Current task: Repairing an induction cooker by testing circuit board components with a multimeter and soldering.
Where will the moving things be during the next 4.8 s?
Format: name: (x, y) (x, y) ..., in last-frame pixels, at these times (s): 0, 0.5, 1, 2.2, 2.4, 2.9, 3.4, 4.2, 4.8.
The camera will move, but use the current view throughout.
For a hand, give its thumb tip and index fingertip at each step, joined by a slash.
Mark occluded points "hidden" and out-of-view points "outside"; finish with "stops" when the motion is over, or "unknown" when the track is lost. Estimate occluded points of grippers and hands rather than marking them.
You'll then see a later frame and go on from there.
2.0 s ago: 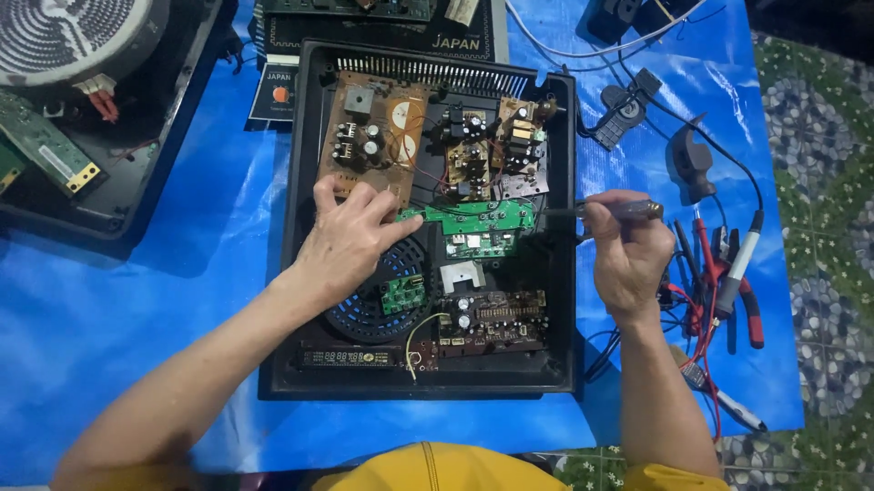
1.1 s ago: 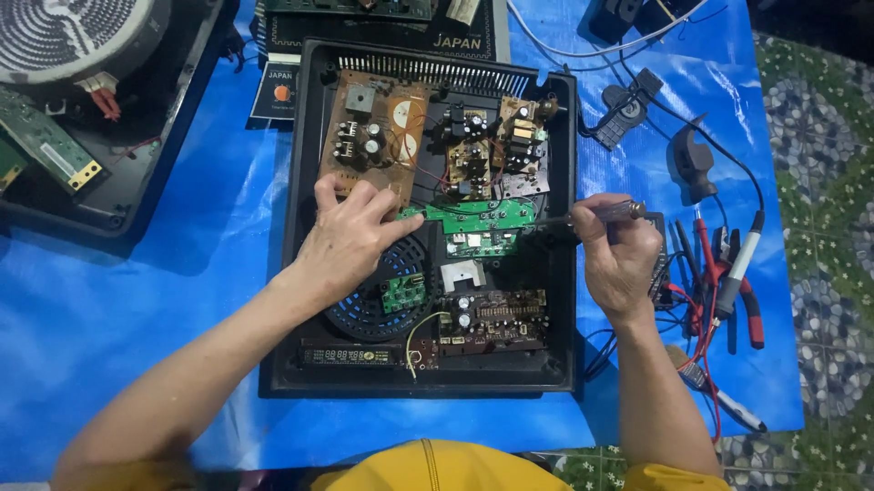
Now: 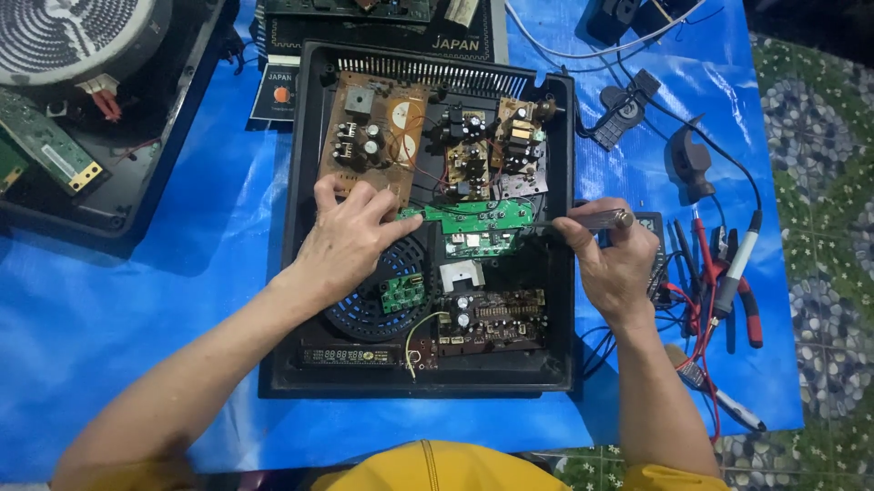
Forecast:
right hand: (565, 214)/(575, 217) (564, 212)/(572, 217) (565, 217)/(571, 211) (571, 216)/(584, 212) (568, 217)/(580, 213) (571, 217)/(584, 218) (589, 215)/(586, 217) (568, 214)/(571, 214) (560, 221)/(564, 213)

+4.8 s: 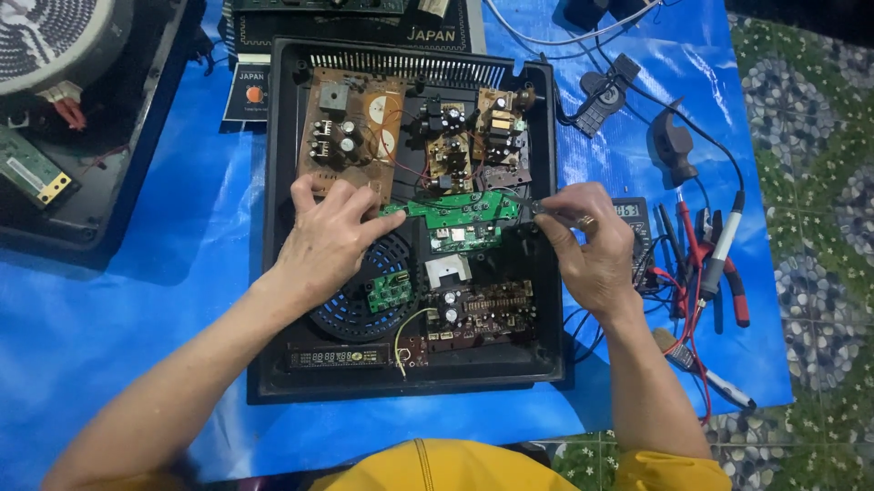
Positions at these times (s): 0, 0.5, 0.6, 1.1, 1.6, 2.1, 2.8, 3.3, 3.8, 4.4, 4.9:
clear-handled tester screwdriver: (549, 211) (543, 211) (551, 208) (565, 211) (554, 216) (555, 215) (553, 220) (554, 222) (555, 218) (563, 201) (559, 203)
right hand: (542, 211)/(546, 203) (534, 213)/(541, 204) (542, 206)/(551, 199) (565, 203)/(567, 200) (549, 211)/(550, 210) (551, 207)/(560, 206) (541, 213)/(554, 211) (542, 216)/(545, 217) (539, 211)/(556, 213) (563, 188)/(563, 194) (557, 191)/(558, 194)

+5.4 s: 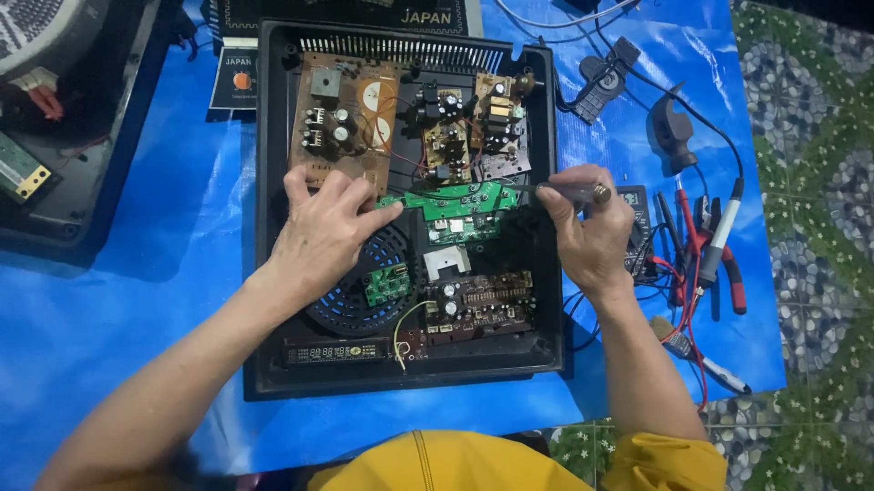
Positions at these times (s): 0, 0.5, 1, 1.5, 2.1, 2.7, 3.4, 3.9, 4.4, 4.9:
clear-handled tester screwdriver: (553, 190) (552, 192) (548, 199) (537, 210) (534, 211) (533, 210) (534, 212) (516, 227) (510, 239) (513, 229)
right hand: (545, 183)/(553, 179) (537, 185)/(561, 186) (535, 193)/(548, 193) (526, 206)/(533, 202) (527, 204)/(532, 201) (524, 203)/(532, 200) (526, 201)/(532, 199) (495, 223)/(507, 220) (490, 234)/(503, 235) (492, 224)/(507, 226)

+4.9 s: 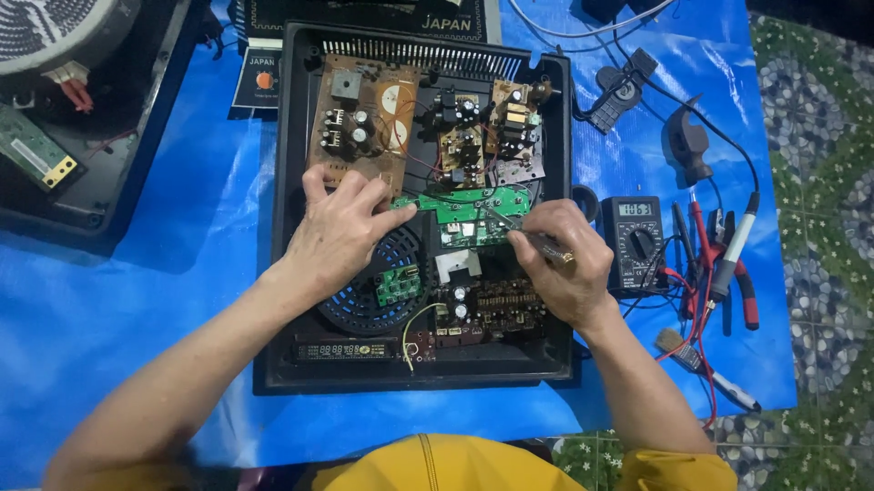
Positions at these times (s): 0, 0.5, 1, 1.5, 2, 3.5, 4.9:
clear-handled tester screwdriver: (527, 235) (524, 237) (527, 236) (544, 222) (546, 224) (548, 220) (534, 224)
right hand: (506, 228)/(521, 231) (507, 233)/(517, 235) (509, 233)/(520, 236) (531, 208)/(539, 214) (535, 210)/(543, 215) (538, 204)/(544, 209) (511, 219)/(524, 219)

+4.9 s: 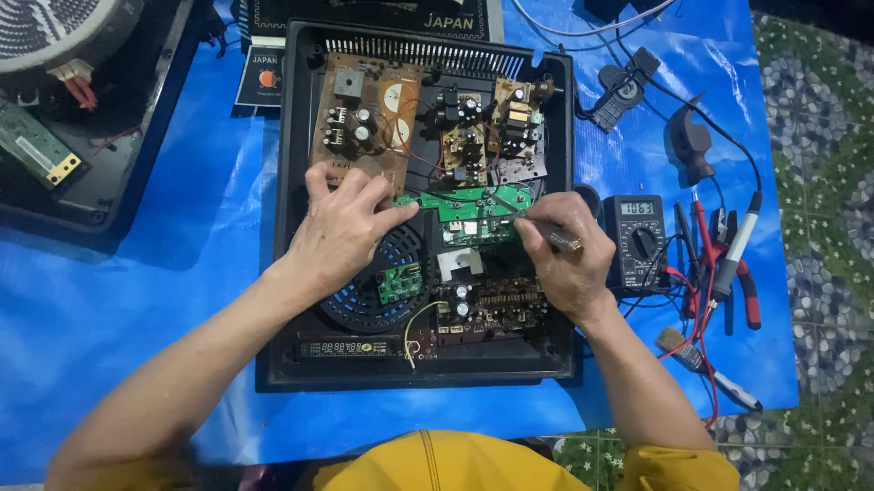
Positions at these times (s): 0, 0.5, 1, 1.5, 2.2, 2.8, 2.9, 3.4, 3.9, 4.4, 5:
clear-handled tester screwdriver: (537, 222) (522, 237) (521, 231) (520, 231) (519, 234) (521, 233) (519, 232) (522, 231) (513, 240) (491, 254) (486, 254)
right hand: (514, 217)/(527, 217) (500, 232)/(511, 230) (501, 229)/(509, 224) (498, 231)/(506, 224) (498, 234)/(506, 228) (500, 232)/(507, 226) (500, 232)/(508, 225) (502, 228)/(509, 224) (494, 242)/(498, 235) (474, 261)/(479, 249) (466, 262)/(473, 249)

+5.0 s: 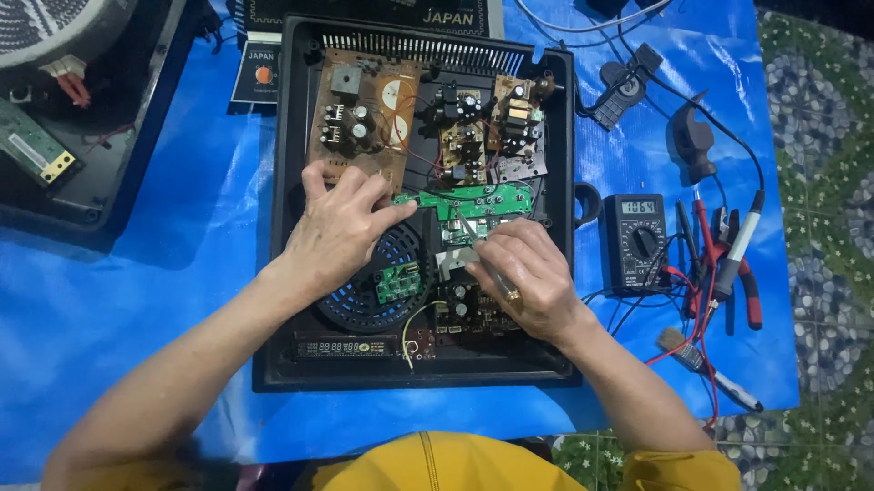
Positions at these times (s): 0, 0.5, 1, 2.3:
clear-handled tester screwdriver: (485, 254) (549, 222) (548, 213) (542, 223)
right hand: (465, 262)/(472, 249) (542, 210)/(535, 210) (547, 200)/(539, 206) (536, 213)/(533, 220)

